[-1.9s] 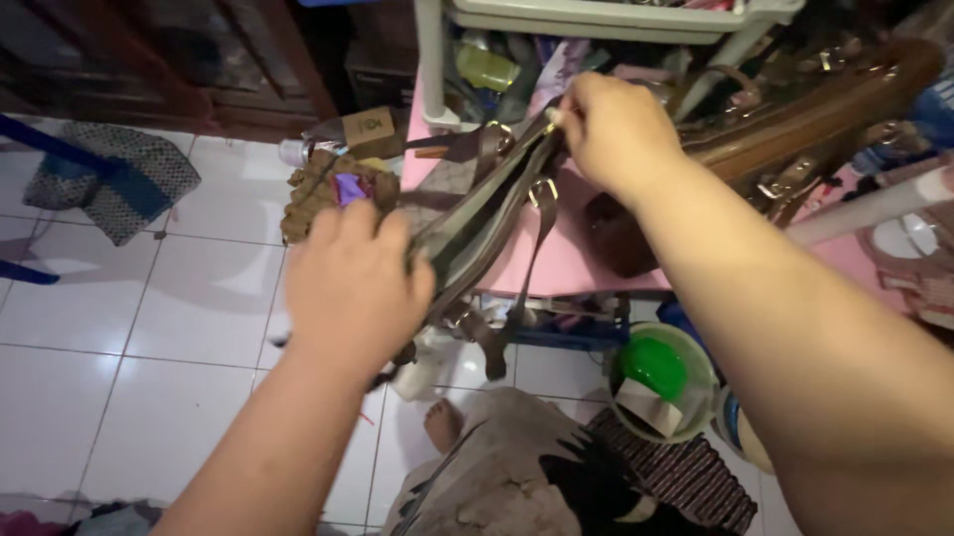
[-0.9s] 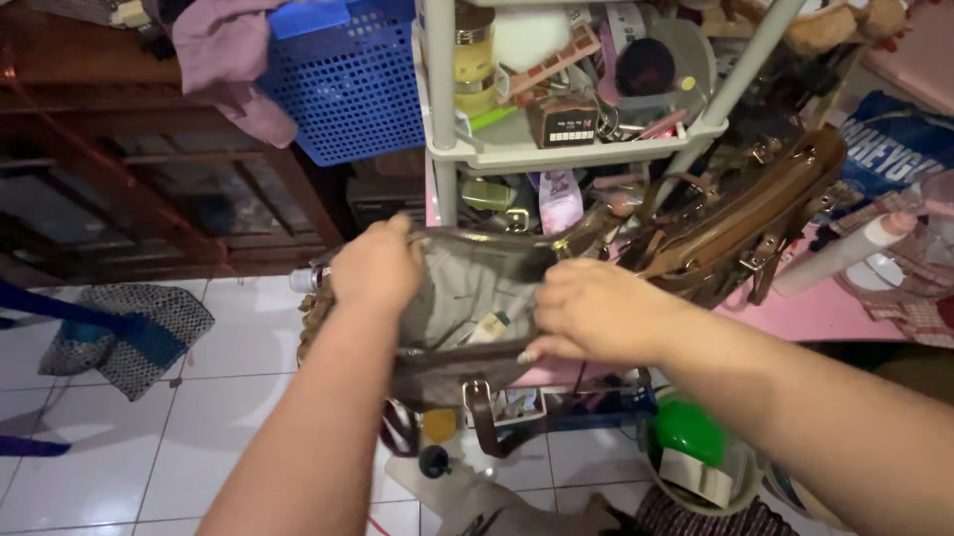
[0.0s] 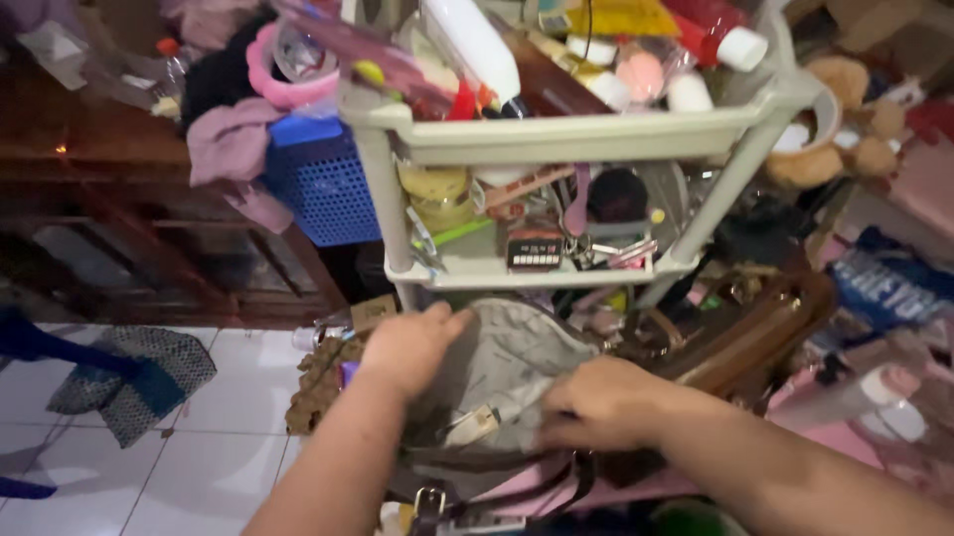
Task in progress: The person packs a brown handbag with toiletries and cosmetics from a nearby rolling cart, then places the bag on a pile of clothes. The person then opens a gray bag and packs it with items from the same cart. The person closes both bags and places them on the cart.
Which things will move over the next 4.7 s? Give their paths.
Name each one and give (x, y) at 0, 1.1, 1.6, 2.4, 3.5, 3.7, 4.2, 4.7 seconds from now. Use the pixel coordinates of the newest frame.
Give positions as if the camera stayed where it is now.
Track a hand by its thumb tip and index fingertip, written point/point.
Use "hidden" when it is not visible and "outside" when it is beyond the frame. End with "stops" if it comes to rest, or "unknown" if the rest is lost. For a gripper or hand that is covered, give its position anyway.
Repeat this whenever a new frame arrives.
gray handbag with brown straps: (492, 402) (489, 373) (472, 405) (504, 384) (494, 392) (503, 396) (498, 395) (486, 418)
small black makeup box: (534, 246) (514, 238) (498, 369) (521, 386) stops
round black compact: (617, 197) (617, 197) (617, 197) (599, 195) (498, 363) (476, 399) stops
purple hairbrush: (577, 201) (577, 201) (577, 201) (577, 201) (577, 201) (558, 214) (509, 245) (459, 277)
white card of hair clips: hidden hidden hidden hidden (595, 199) (595, 199) (565, 255) (527, 328)
left hand: (431, 336)/(462, 313) (435, 340)/(460, 322) (444, 359)/(468, 318) (442, 380)/(465, 319) (441, 370)/(463, 321) (444, 371)/(465, 326) (443, 377)/(463, 330) (447, 297)/(463, 278)
right hand: (545, 438)/(551, 412) (509, 259)/(525, 215) (500, 393)/(501, 373) (573, 205)/(603, 169) (501, 372)/(497, 362) (539, 248)/(548, 224) (614, 220)/(589, 186) (577, 371)/(553, 360)

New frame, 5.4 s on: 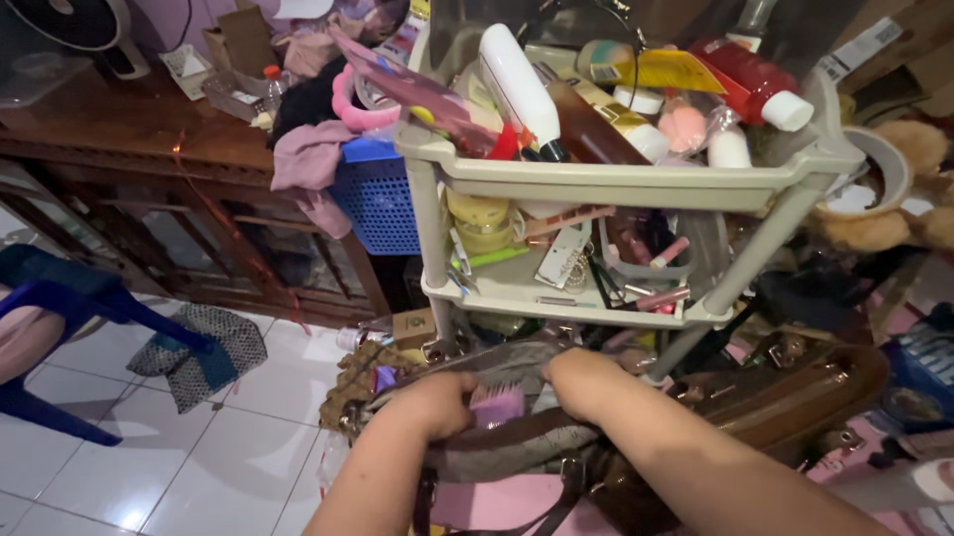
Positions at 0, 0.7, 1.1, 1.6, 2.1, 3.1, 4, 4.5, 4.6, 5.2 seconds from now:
gray handbag with brown straps: (499, 417) (500, 427) (501, 413) (487, 422) (512, 408) (506, 417) (502, 393) (495, 391) (499, 391) (505, 379)
purple hairbrush: (496, 404) (503, 397) (457, 403) (451, 394) (460, 380) hidden (500, 355) stops
white card of hair clips: (544, 399) (525, 431) (514, 429) (499, 426) (481, 423) stops
bunch of pink lip glosses: (659, 252) (659, 252) (659, 252) (659, 252) (659, 252) (629, 249) hidden hidden hidden hidden
pink lipstick tubes with silver caps: (660, 298) (660, 298) (660, 298) (660, 298) (660, 298) hidden (639, 290) (532, 372) hidden hidden
left hand: (463, 421)/(475, 392) (499, 409)/(491, 386) (435, 406)/(432, 397) (438, 408)/(426, 399) (456, 398)/(443, 353) (469, 400)/(489, 367) (520, 397)/(528, 343) (505, 333)/(512, 323) (505, 341)/(512, 329) (471, 328)/(490, 308)
right hand: (570, 392)/(551, 386) (555, 425)/(550, 411) (581, 391)/(574, 381) (487, 403)/(475, 399) (544, 302)/(551, 301) (626, 253)/(627, 242) (640, 303)/(653, 297) (535, 365)/(547, 363) (539, 333)/(546, 333) (555, 288)/(569, 292)

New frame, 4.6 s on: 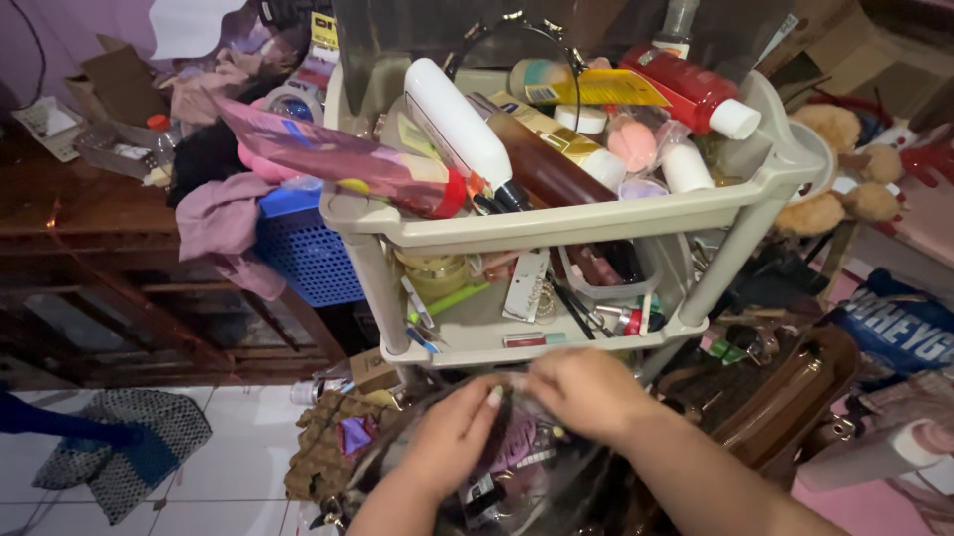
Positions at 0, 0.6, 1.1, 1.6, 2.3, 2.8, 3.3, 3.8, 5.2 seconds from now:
gray handbag with brown straps: (499, 462) (507, 453) (500, 462) (458, 448) (521, 471) (479, 500) (484, 492) (490, 493) (516, 478)
slim pink and teal lip tint: (534, 339) (527, 332) (525, 438) hidden hidden hidden hidden hidden hidden
small red-capped cosmetic: (628, 320) (628, 320) (628, 320) hidden hidden (508, 426) (508, 459) hidden hidden
slim white cosmetic stick: (647, 311) (647, 311) (647, 311) (637, 299) (624, 283) (489, 386) hidden hidden hidden
neon green pen: (453, 298) (453, 298) (453, 298) (453, 298) (453, 298) (453, 298) (453, 298) (453, 298) (494, 286)
white card of earrings: (528, 287) (528, 287) (528, 287) (528, 287) (528, 287) (528, 287) (528, 287) (528, 287) (553, 298)
left hand: (493, 399)/(498, 381) (456, 395)/(474, 368) (485, 380)/(493, 363) (705, 323)/(661, 295) (577, 331)/(598, 317) (501, 427)/(509, 410) (430, 487)/(447, 456) (425, 487)/(433, 467) (491, 323)/(476, 299)
right hand: (529, 384)/(535, 380) (534, 326)/(547, 326) (525, 448)/(529, 434) (540, 466)/(536, 451) (551, 440)/(556, 427) (524, 428)/(496, 398) (510, 461)/(509, 446) (472, 479)/(477, 461) (602, 280)/(578, 281)

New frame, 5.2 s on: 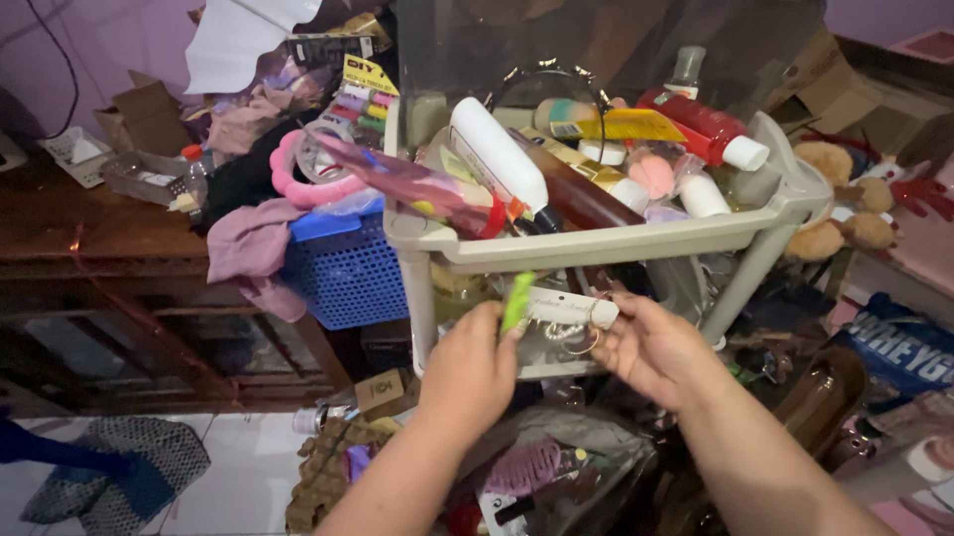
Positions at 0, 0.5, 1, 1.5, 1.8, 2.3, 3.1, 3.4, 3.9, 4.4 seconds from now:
gray handbag with brown straps: (544, 476) (544, 476) (530, 483) (583, 434) stops
neon green pen: (516, 304) (510, 345) (517, 521) stops
white card of earrings: (568, 317) (545, 336) hidden hidden hidden hidden hidden hidden hidden hidden
bunch of dark lipsticks and mascaras: (619, 278) (619, 278) (619, 278) (611, 275) hidden hidden (515, 308) (539, 319) (577, 317) (552, 419)
left hand: (515, 338)/(499, 317) (513, 344)/(528, 334) (484, 501)/(483, 483) (554, 355)/(541, 341) (588, 322)/(596, 285) (601, 270)/(592, 285) (537, 313)/(529, 308) (547, 299)/(542, 288) (577, 289)/(573, 284) (542, 466)/(543, 442)
right hand: (616, 299)/(593, 300) (593, 355)/(575, 352) (584, 479)/(564, 462) (604, 276)/(605, 268) (585, 290)/(600, 268) (594, 308)/(599, 306) (572, 257)/(575, 247) (576, 260)/(577, 249) (592, 257)/(591, 251) (584, 456)/(564, 435)

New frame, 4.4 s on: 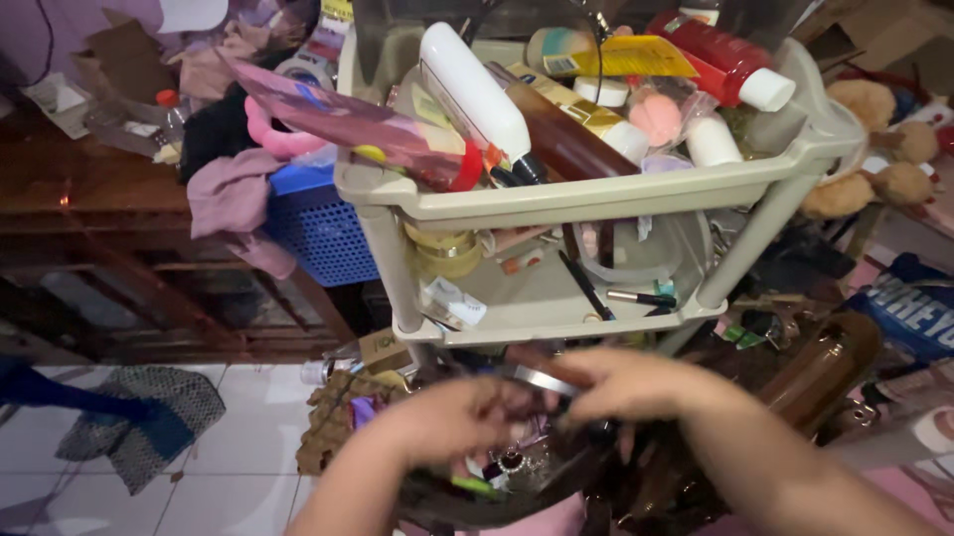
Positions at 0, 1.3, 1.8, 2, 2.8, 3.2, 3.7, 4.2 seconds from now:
gray handbag with brown straps: (507, 462) (508, 449) (551, 408) (556, 396) (501, 409) (509, 402) (498, 507) (498, 507)
bunch of dark lipsticks and mascaras: (534, 390) hidden hidden hidden hidden hidden (556, 468) (556, 468)
large pink tube with red cap: (358, 127) (358, 127) (358, 127) (358, 127) (358, 127) (358, 127) (371, 117) (338, 124)
tall amber bottle: (566, 141) (566, 141) (566, 141) (566, 141) (566, 141) (566, 141) (540, 128) (559, 84)
left hand: (522, 438)/(527, 411) (423, 448)/(417, 440) (509, 385)/(511, 369) (516, 349)/(518, 328) (480, 340)/(491, 299) (483, 367)/(492, 322) (417, 100)/(253, 35) (355, 91)/(283, 32)
right hand: (566, 429)/(549, 406) (566, 422)/(557, 401) (591, 246)/(597, 225) (574, 236)/(565, 219) (534, 441)/(523, 434) (562, 416)/(563, 391) (547, 173)/(590, 142) (553, 152)/(605, 124)

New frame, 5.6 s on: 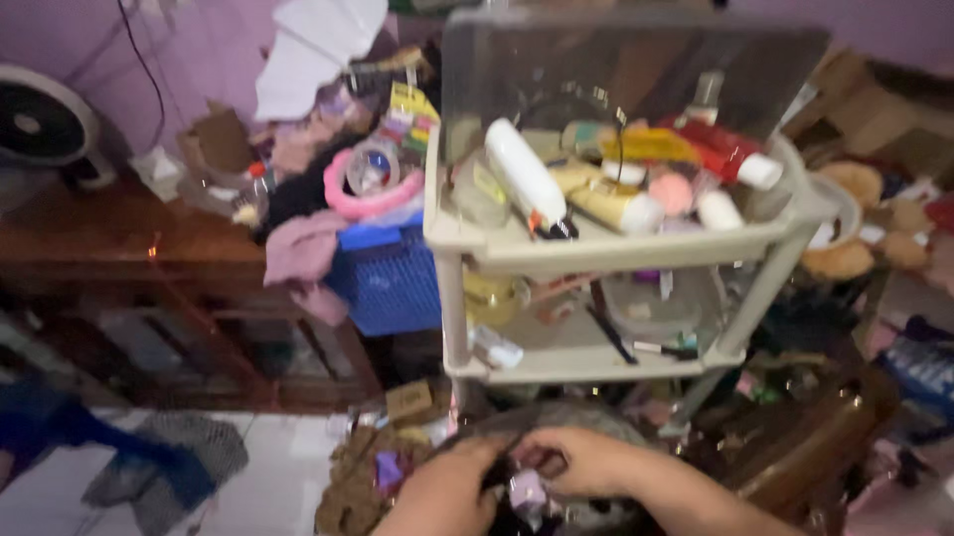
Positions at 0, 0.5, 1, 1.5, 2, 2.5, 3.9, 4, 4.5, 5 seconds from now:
gray handbag with brown straps: (537, 469) (578, 506) (578, 506) (578, 506) (578, 506) (578, 506) (549, 444) (546, 440) (604, 452) (604, 452)
white bottle with black pump: (526, 174) (526, 174) (510, 182) (533, 163) (540, 392) (558, 458) (541, 441) (541, 441) (541, 441) hidden
gold tube with white cap: (604, 199) (604, 199) (596, 210) (681, 186) (590, 347) (567, 419) (585, 471) (585, 465) (608, 469) hidden
red bottle with white cap: (723, 152) (723, 152) (723, 152) (723, 152) (723, 152) (723, 152) (723, 152) (723, 152) (723, 152) (702, 172)
flat yellow tube: (650, 146) (650, 146) (650, 146) (650, 146) (650, 146) (650, 146) (650, 146) (650, 146) (650, 146) (651, 178)
left hand: (493, 494)/(502, 441) (520, 279)/(537, 246) (538, 213)/(551, 200) (563, 187)/(526, 125) (547, 406)/(532, 307) (542, 496)/(557, 442) (510, 449)/(509, 429) (520, 444)/(515, 425) (628, 235)/(619, 220) (627, 226)/(626, 203)
right hand: (541, 490)/(516, 462) (595, 255)/(593, 239) (621, 233)/(649, 213) (729, 189)/(763, 159) (631, 450)/(593, 360) (588, 439)/(564, 420) (590, 476)/(588, 469) (598, 476)/(595, 470) (665, 233)/(694, 221) (715, 214)/(738, 175)

